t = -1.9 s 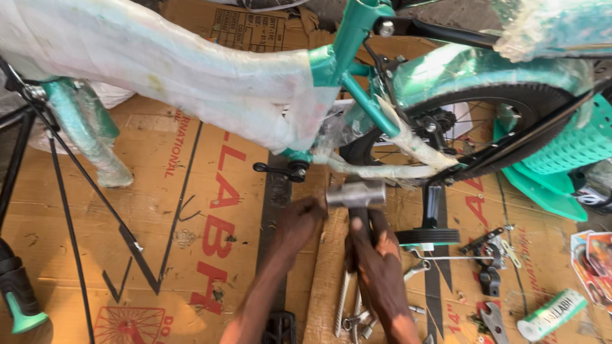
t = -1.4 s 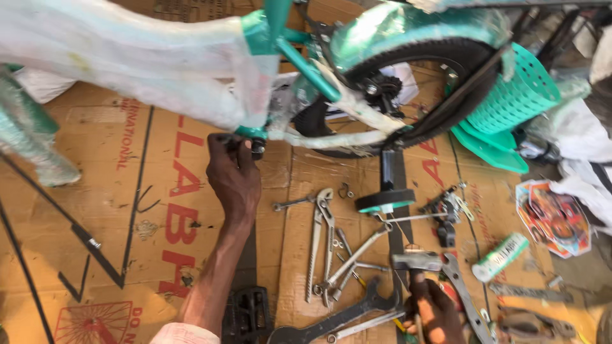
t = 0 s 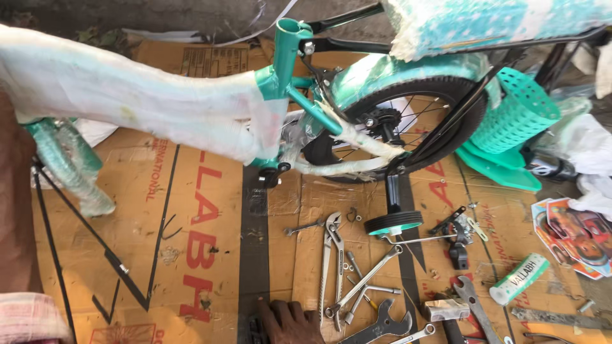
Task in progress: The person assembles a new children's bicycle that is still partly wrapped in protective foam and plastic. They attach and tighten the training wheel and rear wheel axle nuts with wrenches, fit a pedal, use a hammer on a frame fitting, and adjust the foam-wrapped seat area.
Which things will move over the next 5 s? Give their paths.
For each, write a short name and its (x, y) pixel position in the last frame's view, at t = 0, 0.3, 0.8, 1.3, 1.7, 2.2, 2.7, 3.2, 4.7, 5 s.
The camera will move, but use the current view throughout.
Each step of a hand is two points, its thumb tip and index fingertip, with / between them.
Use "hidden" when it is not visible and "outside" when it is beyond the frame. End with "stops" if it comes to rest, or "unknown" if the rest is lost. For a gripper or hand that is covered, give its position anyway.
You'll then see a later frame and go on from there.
teal foam-wrapped children's bicycle: (268, 113) (287, 115) (323, 119) stops
black pedal with orange reflector: (256, 330) (252, 321) (259, 331) (400, 227) (398, 200) (394, 199) (391, 200) (382, 205) (390, 200) (390, 200)
right hand: (261, 323)/(264, 300) (262, 313)/(266, 301) (261, 325)/(270, 313) (391, 241)/(396, 229) (384, 216)/(385, 211) (388, 208)/(389, 200) (391, 239)/(381, 206) (394, 225)/(404, 207) (380, 243)/(378, 211) (382, 232)/(393, 205)

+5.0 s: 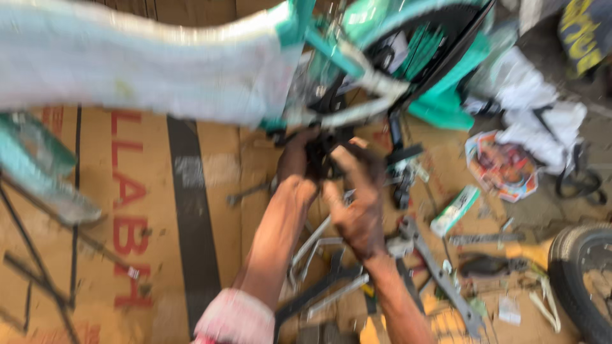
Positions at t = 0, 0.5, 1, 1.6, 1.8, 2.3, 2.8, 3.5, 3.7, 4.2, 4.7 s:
left hand: (315, 126)/(319, 125) (305, 132)/(314, 132) (312, 129)/(315, 129) (311, 134)/(315, 132) (311, 135)/(315, 131) (311, 135)/(320, 141) (314, 134)/(320, 132) (306, 137)/(315, 136) (293, 124)/(318, 143) (296, 140)/(308, 137) (320, 148)/(321, 140)
right hand: (330, 187)/(337, 158) (337, 189)/(343, 159) (348, 185)/(364, 165) (337, 170)/(341, 154) (338, 172)/(337, 168) (337, 202)/(329, 167) (333, 183)/(343, 167) (335, 183)/(348, 159) (329, 192)/(334, 160) (329, 190)/(341, 161) (333, 172)/(330, 171)

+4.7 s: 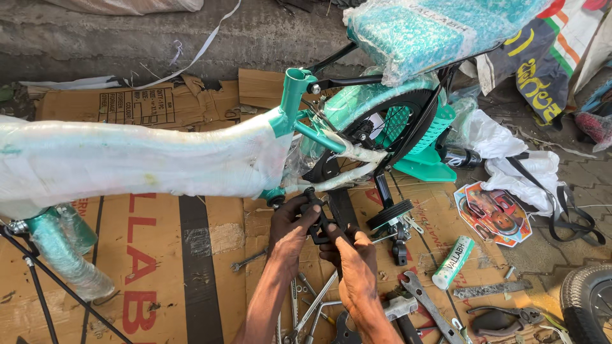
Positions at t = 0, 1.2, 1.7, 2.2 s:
left hand: (318, 208)/(318, 200) (307, 201)/(318, 204) (277, 197)/(310, 198) (270, 193)/(299, 202)
right hand: (332, 230)/(330, 229) (336, 254)/(324, 227) (320, 239)/(353, 220) (319, 237)/(333, 215)

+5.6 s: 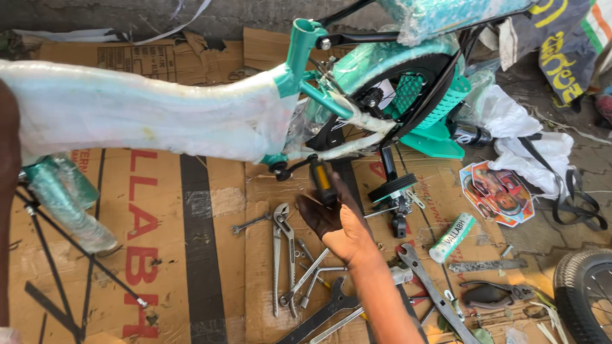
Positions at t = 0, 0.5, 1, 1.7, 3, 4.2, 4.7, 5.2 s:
teal foam-wrapped children's bicycle: hidden hidden (257, 117) (261, 115) (262, 126) stops
long flat steel pedal spanner: (441, 300) (454, 312) (450, 278) (403, 118) (414, 133) (409, 106) (391, 150) (258, 201)
right hand: (329, 188)/(328, 177) (411, 258)/(416, 243) (454, 255)/(453, 252) (435, 110)/(423, 114) (444, 127)/(423, 124) (394, 121)/(378, 127) (416, 129)/(398, 140) (234, 222)/(244, 216)

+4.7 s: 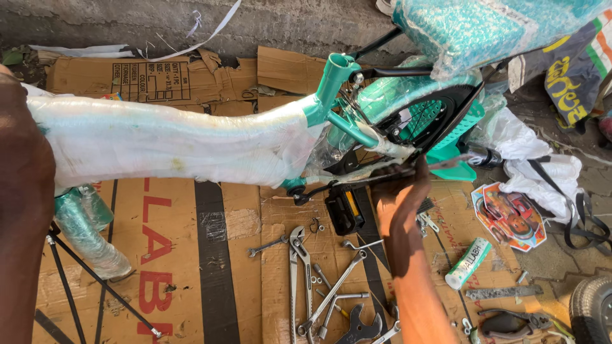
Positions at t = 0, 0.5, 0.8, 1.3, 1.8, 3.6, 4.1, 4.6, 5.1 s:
long flat steel pedal spanner: (406, 172) (274, 224) (233, 215) (421, 168) (407, 174) (265, 209) (373, 142) (417, 173) (438, 148)
left hand: (10, 80)/(34, 74) (8, 99)/(34, 90) (10, 90)/(37, 83) (11, 97)/(37, 88) (12, 86)/(38, 76) unknown
right hand: (429, 150)/(410, 160) (245, 242)/(254, 236) (235, 238)/(237, 228) (435, 145)/(425, 157) (422, 160)/(413, 168) (235, 221)/(227, 210) (368, 136)/(368, 129) (447, 153)/(422, 168) (450, 129)/(441, 136)

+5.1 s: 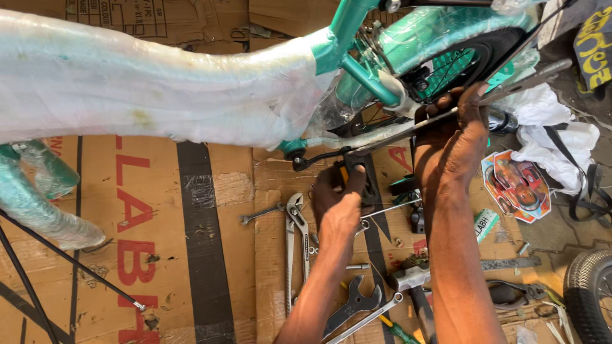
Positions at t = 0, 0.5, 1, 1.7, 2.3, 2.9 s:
black pedal with orange reflector: (358, 179) (362, 186) (339, 191) (271, 218) (278, 219) (263, 220)
long flat steel pedal spanner: (457, 110) (451, 105) (351, 134) (326, 182) (343, 172) (320, 182)
left hand: (362, 177)/(364, 200) (357, 183)/(362, 179) (336, 191)/(334, 196) (275, 214)/(263, 223) (276, 218)/(274, 219) (367, 185)/(356, 183)
right hand: (475, 88)/(463, 95) (428, 96)/(425, 104) (328, 143)/(332, 140) (343, 169)/(336, 175) (354, 165)/(349, 171) (361, 179)/(339, 175)

